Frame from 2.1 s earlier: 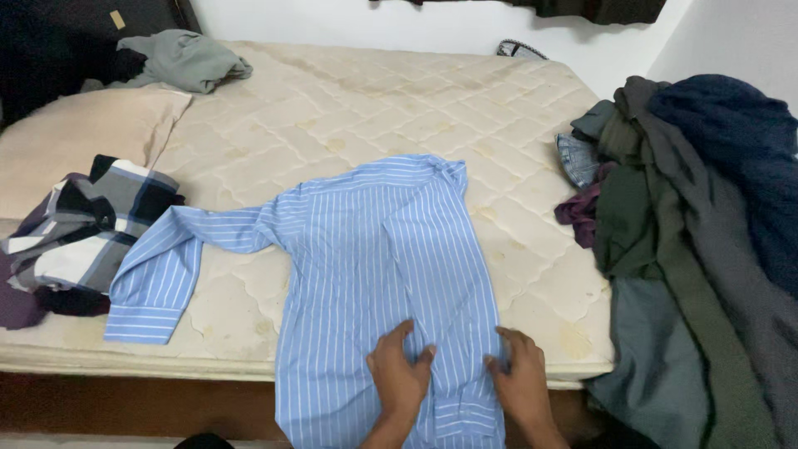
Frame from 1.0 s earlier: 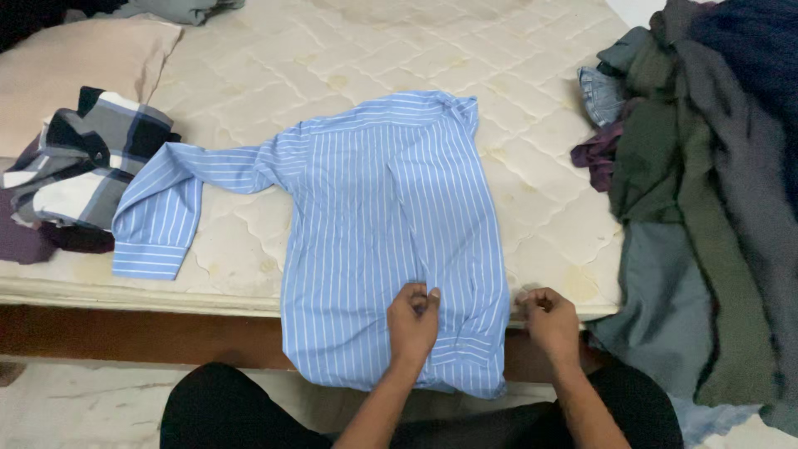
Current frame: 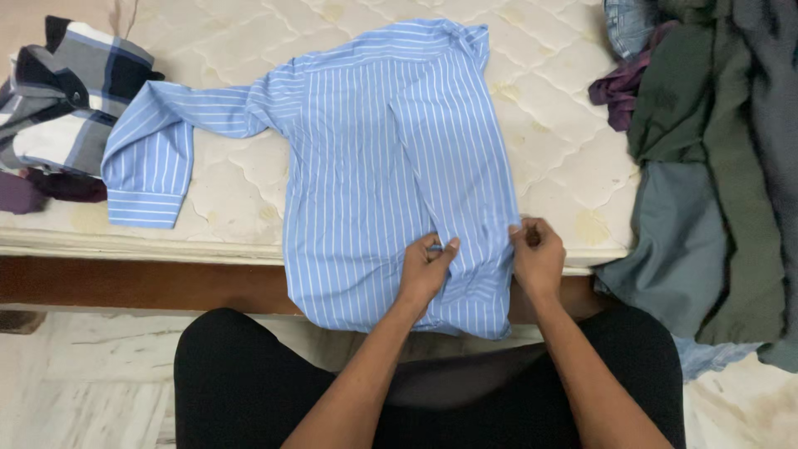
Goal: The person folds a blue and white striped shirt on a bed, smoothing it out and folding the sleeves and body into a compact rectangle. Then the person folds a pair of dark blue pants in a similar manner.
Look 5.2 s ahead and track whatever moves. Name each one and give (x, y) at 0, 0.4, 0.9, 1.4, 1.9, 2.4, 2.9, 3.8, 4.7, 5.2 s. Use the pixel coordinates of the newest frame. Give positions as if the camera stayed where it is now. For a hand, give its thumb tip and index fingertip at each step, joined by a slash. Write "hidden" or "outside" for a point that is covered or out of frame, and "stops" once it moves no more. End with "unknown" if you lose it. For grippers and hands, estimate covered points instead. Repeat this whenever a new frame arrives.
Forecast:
blue and white striped shirt: (389, 172) (383, 218) (388, 172) (391, 185) (386, 196) (392, 203) (392, 199) (394, 201) (390, 174) (384, 179)
left hand: (457, 244)/(455, 252) (439, 289)/(431, 297) (448, 225)/(433, 197) (452, 259)/(440, 179) (438, 287)/(426, 201) (322, 269)/(299, 230) (304, 293)/(279, 261) (296, 253)/(295, 230) (302, 254)/(286, 197) (298, 227)/(283, 201)
right hand: (514, 225)/(518, 229) (493, 289)/(506, 280) (509, 226)/(520, 214) (459, 238)/(482, 198) (469, 241)/(505, 205) (398, 244)/(420, 212) (317, 302)/(307, 256) (342, 249)/(343, 218) (301, 231)/(285, 199) (289, 146)/(286, 128)

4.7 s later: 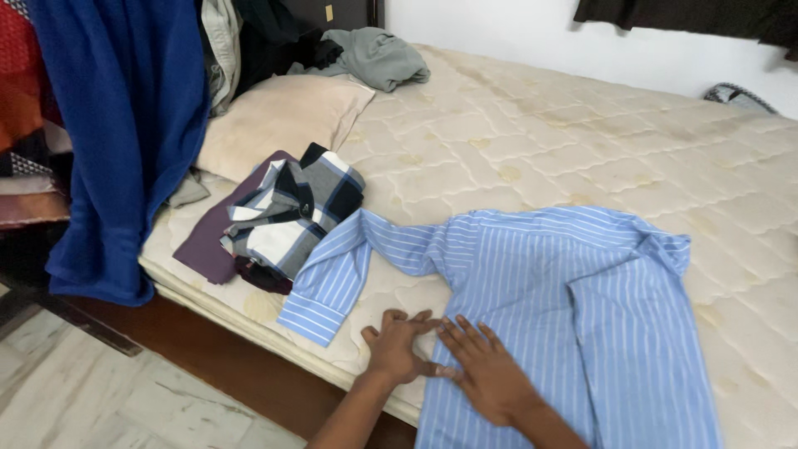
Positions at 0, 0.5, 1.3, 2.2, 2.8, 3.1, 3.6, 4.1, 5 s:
blue and white striped shirt: (561, 343) (548, 342) (587, 336) (614, 380) (604, 378) (604, 385) (621, 399) (621, 389) (605, 369)
left hand: (443, 389)/(439, 321) (449, 361)/(432, 322) (494, 406)/(487, 392) outside outside outside (528, 429)/(523, 403) outside/(542, 391) (514, 394)/(497, 322)
right hand: (450, 366)/(443, 327) (453, 272)/(454, 254) (523, 249)/(523, 230) (574, 409)/(627, 361) outside outside/(592, 448) outside/(594, 417) outside/(604, 403) (524, 390)/(550, 351)

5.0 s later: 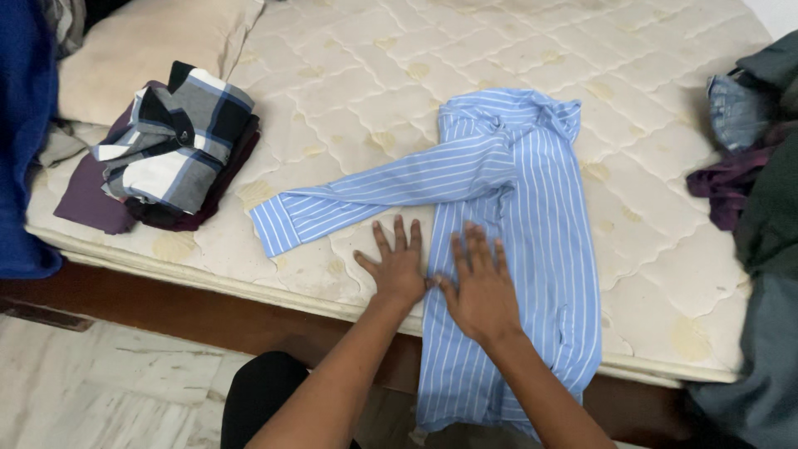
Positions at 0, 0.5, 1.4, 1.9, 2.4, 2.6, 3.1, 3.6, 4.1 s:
blue and white striped shirt: (511, 243) (524, 239) (523, 201) (526, 221) (520, 247) (521, 248) (517, 259) (519, 245) (521, 211)
left hand: (436, 284)/(414, 221) (440, 290)/(403, 214) (435, 219)/(431, 226) (456, 279)/(442, 272) (463, 258)/(458, 260) (480, 276)/(481, 292) (459, 323)/(452, 308) (439, 287)/(433, 285) (488, 136)/(476, 151)
right hand: (436, 277)/(460, 237) (481, 257)/(511, 227) (555, 159)/(561, 159) (514, 199)/(543, 192) (491, 279)/(482, 265) (518, 267)/(516, 264) (526, 291)/(527, 281) (539, 280)/(559, 268) (526, 214)/(548, 199)

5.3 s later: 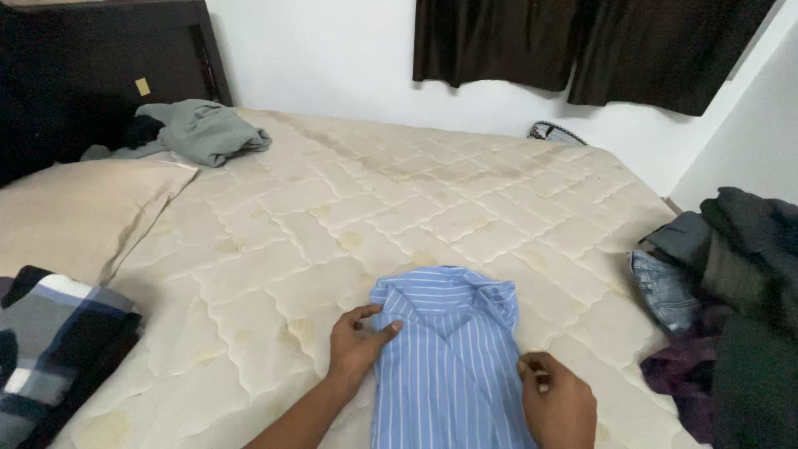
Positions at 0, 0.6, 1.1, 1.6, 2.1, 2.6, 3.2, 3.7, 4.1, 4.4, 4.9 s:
blue and white striped shirt: (449, 387) (449, 389) (455, 382) (448, 386) (452, 386) (462, 419) outside outside outside outside outside
left hand: (400, 324)/(378, 310) (415, 285)/(415, 305) (418, 302)/(421, 290) (417, 295)/(411, 274) (415, 355)/(410, 322) (401, 432)/(376, 386) outside outside outside outside outside
right hand: (520, 365)/(526, 359) (468, 295)/(476, 262) (458, 315)/(470, 262) (441, 332)/(433, 327) (405, 421)/(409, 376) (404, 441)/(413, 387) outside outside outside outside outside

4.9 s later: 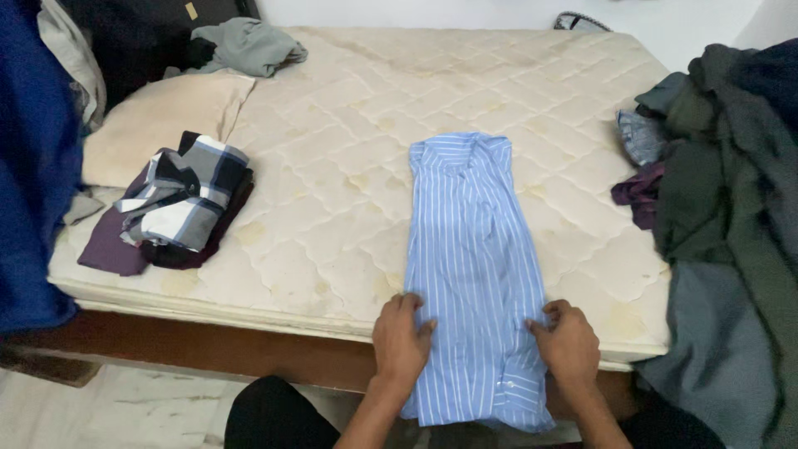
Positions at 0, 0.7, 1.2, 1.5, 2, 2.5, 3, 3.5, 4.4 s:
blue and white striped shirt: (471, 268) (448, 271) (449, 271) (446, 269) (451, 275) (446, 280) (453, 272) (449, 275) (443, 286)
left hand: (430, 324)/(417, 300) (447, 322)/(429, 281) (407, 332)/(387, 329) (413, 338)/(390, 332) (428, 384)/(416, 368) (407, 355)/(393, 339) (412, 282)/(389, 277) (408, 319)/(392, 319) (405, 351)/(391, 329)
right hand: (524, 325)/(548, 311) (503, 313)/(523, 300) (463, 327)/(475, 330) (444, 346)/(470, 326) (445, 389)/(460, 339) (497, 332)/(508, 323) (497, 309)/(531, 290) (496, 351)/(501, 320) (488, 380)/(491, 356)

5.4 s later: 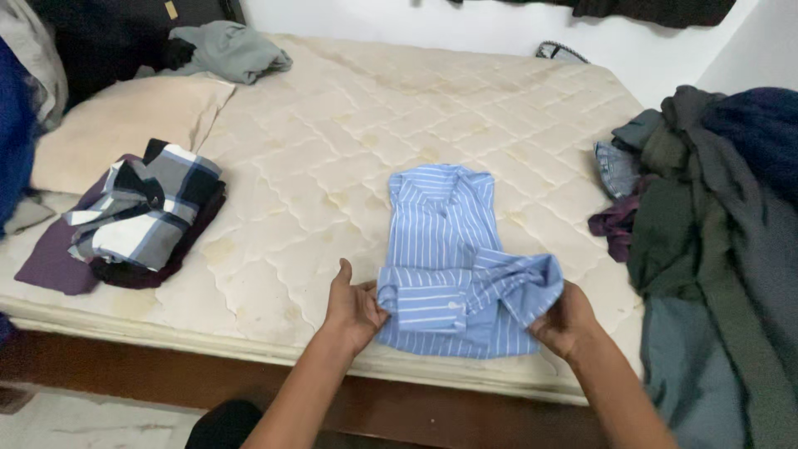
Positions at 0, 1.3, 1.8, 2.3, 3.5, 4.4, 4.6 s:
blue and white striped shirt: (451, 268) (450, 255) (450, 257) (449, 253) (444, 256) (440, 270) (443, 292)
left hand: (348, 257)/(388, 283) (392, 254)/(378, 226) (396, 287)/(384, 279) (388, 283)/(380, 301) (424, 300)/(415, 265) (394, 362)/(423, 329) (409, 375)/(418, 359)
right hand: (547, 271)/(521, 276) (487, 274)/(494, 239) (474, 219)/(477, 212) (505, 266)/(523, 253) (445, 280)/(447, 252) (469, 356)/(443, 336) (483, 384)/(456, 359)

